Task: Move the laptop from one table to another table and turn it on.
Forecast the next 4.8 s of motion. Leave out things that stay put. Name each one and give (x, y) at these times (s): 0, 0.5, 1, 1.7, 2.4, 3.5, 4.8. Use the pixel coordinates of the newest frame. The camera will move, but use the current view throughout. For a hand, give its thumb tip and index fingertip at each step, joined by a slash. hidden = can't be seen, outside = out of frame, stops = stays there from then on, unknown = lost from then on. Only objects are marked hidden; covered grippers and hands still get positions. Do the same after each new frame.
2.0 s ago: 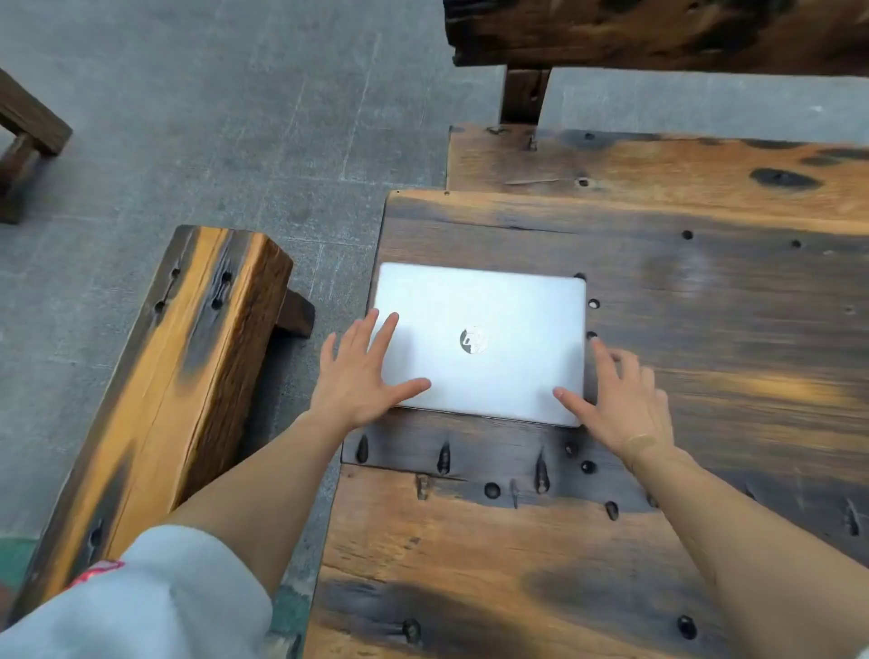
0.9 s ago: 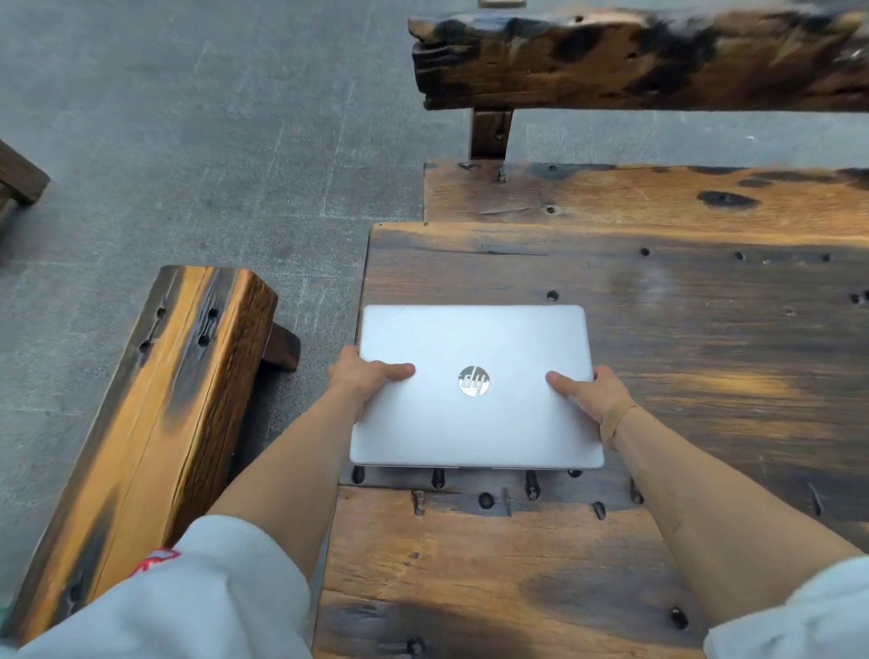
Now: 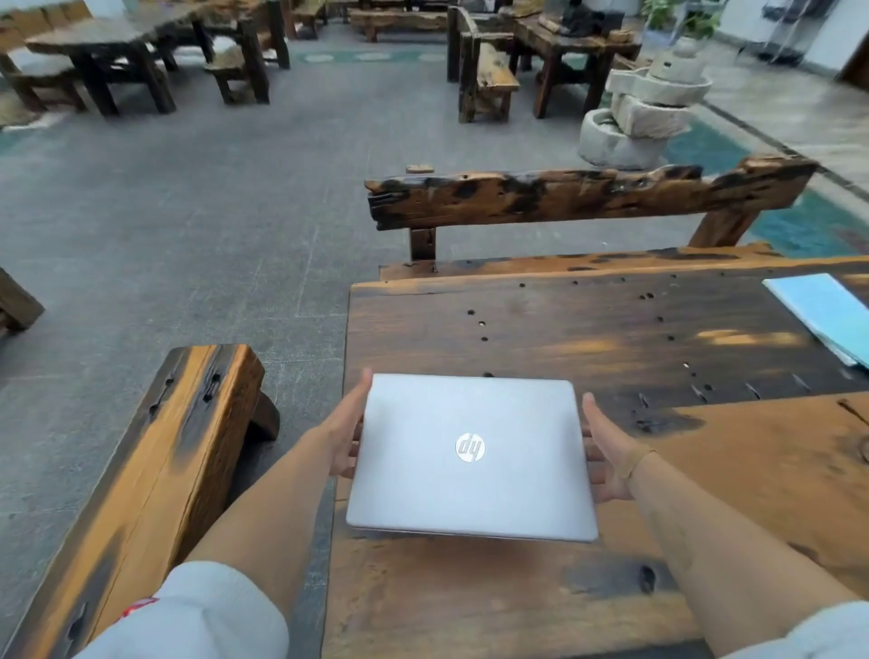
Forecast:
silver HP laptop: (470, 452) (615, 524) outside outside outside (868, 412) (761, 397)
left hand: (372, 368)/(394, 415) (524, 398)/(535, 462) (769, 442)/(750, 512) outside (862, 386)/(867, 428) (771, 371)/(783, 397) (698, 375)/(673, 389)
right hand: (585, 390)/(562, 439) (805, 502)/(745, 542) outside outside outside outside (808, 361)/(797, 390)

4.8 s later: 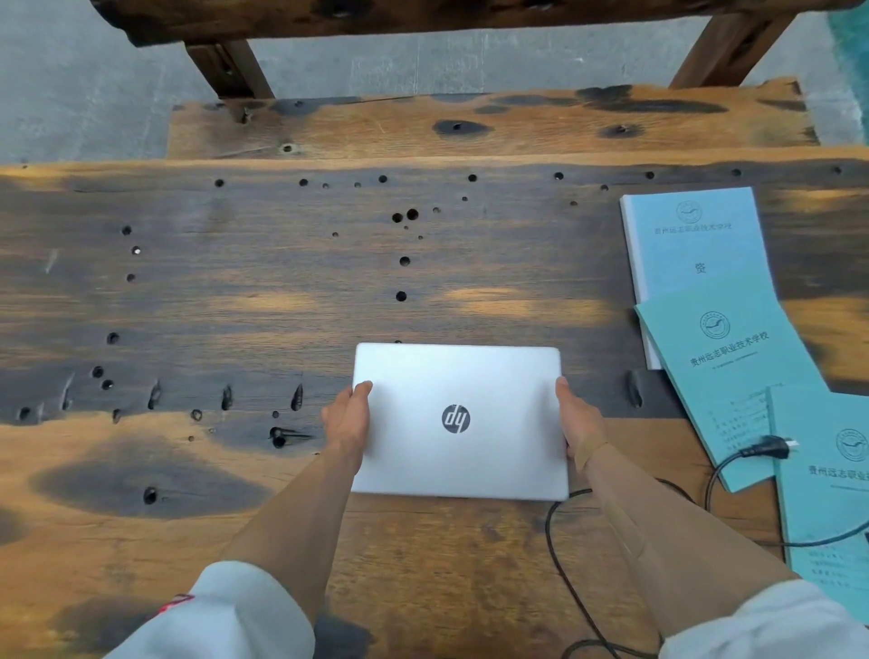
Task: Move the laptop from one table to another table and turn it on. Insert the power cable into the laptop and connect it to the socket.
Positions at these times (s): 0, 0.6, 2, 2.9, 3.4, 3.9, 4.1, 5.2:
silver HP laptop: (458, 420) (458, 418) (453, 417) (459, 429) (459, 388) stops
left hand: (364, 383)/(351, 387) (390, 452)/(358, 415) (466, 497)/(490, 430) (471, 428)/(453, 407) (476, 283)/(464, 277) (468, 276)/(453, 269) (467, 292)/(465, 271) (564, 437)/(549, 359)
right hand: (560, 374)/(556, 397) (557, 442)/(560, 443) (575, 564)/(558, 494) (572, 556)/(548, 494) (575, 540)/(550, 493) (563, 506)/(556, 493) (568, 482)/(564, 479) (590, 426)/(595, 418)

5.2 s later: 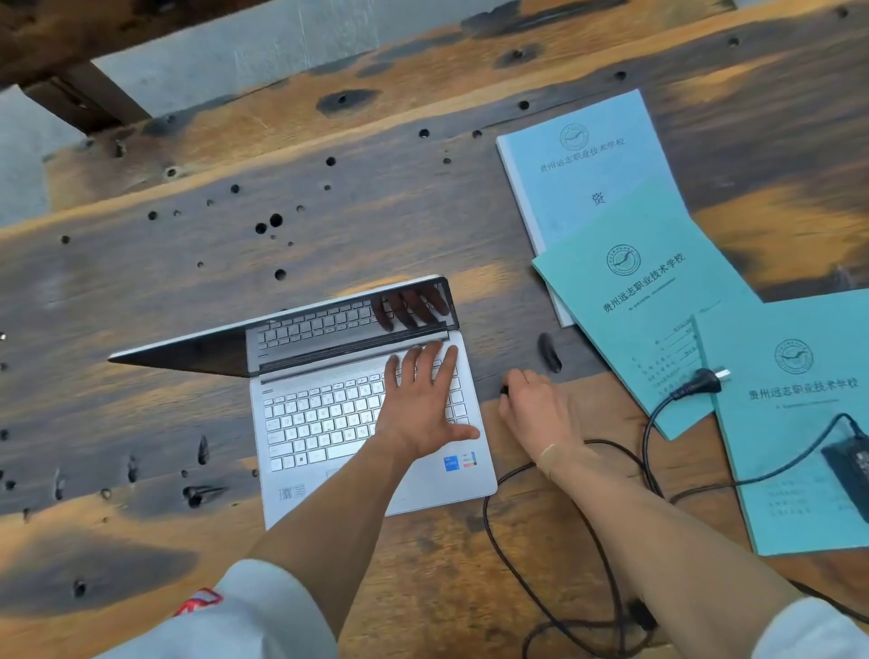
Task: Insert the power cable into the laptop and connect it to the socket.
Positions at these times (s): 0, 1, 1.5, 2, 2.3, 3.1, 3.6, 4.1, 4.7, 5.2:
black power adapter with cable: (659, 492) (636, 462) (646, 474) (654, 479) (727, 503) stops
left hand: (480, 426)/(450, 344) (482, 425)/(451, 340) (481, 424)/(449, 341) (481, 423)/(451, 340) (472, 437)/(447, 348) (404, 567)/(369, 447) outside/(524, 525) outside/(797, 548) (819, 600)/(759, 477) (752, 480)/(702, 396)
right hand: (509, 405)/(512, 396) (487, 339)/(482, 331) (479, 343)/(479, 326) (487, 363)/(476, 324) (477, 401)/(475, 330) (490, 558)/(534, 465) outside outside outside outside

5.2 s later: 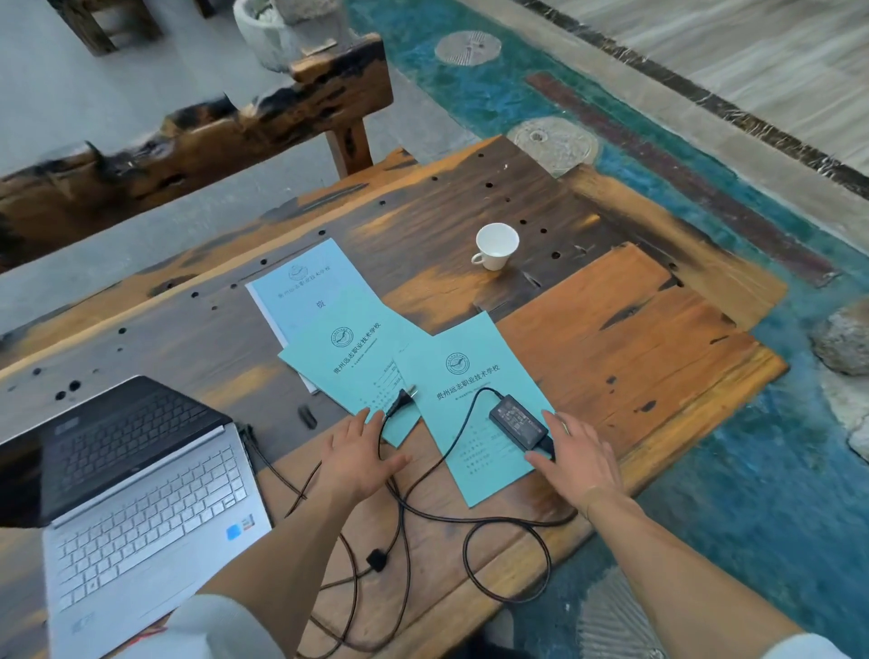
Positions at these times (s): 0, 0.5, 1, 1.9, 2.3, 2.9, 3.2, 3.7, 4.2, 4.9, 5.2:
black power adapter with cable: (489, 455) (500, 443) (523, 437) (768, 638) outside outside outside outside outside outside outside
left hand: (409, 447)/(378, 406) (395, 419)/(385, 411) (398, 412)/(399, 413) (656, 520)/(653, 522) outside outside outside outside outside outside outside
right hand: (528, 447)/(548, 406) (513, 441)/(529, 410) (532, 443)/(550, 421) outside outside outside outside outside outside outside outside

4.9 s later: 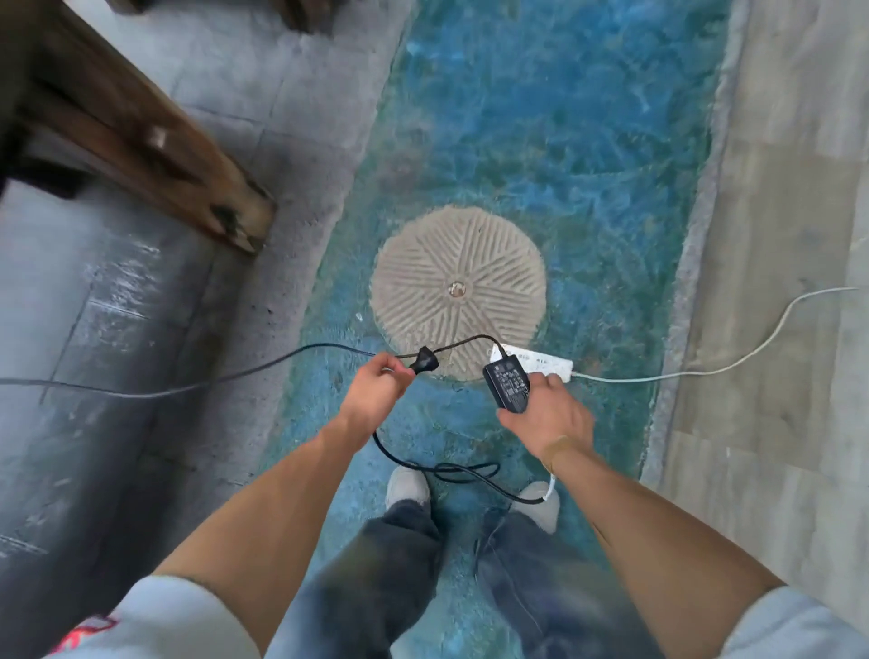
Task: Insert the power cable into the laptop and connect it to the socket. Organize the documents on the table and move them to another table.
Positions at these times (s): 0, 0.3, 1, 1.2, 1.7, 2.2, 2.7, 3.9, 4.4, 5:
black power adapter with cable: (505, 386) (463, 375) (452, 361) (458, 364) (469, 374) (471, 376) (471, 377) (460, 362) (453, 361) (451, 386)
left hand: (402, 379)/(401, 377) (413, 352)/(410, 354) (449, 329)/(441, 329) (465, 336)/(458, 334) (496, 356)/(491, 351) (502, 355)/(497, 355) (504, 356)/(498, 355) (511, 359)/(513, 355) (509, 373)/(505, 348) (489, 359)/(480, 318)
right hand: (496, 406)/(525, 385) (461, 389)/(482, 368) (451, 374)/(463, 351) (473, 367)/(480, 348) (546, 384)/(550, 351) (545, 381)/(552, 355) (545, 381)/(551, 356) (546, 380)/(554, 354) (531, 379)/(543, 343) (523, 374)/(546, 322)

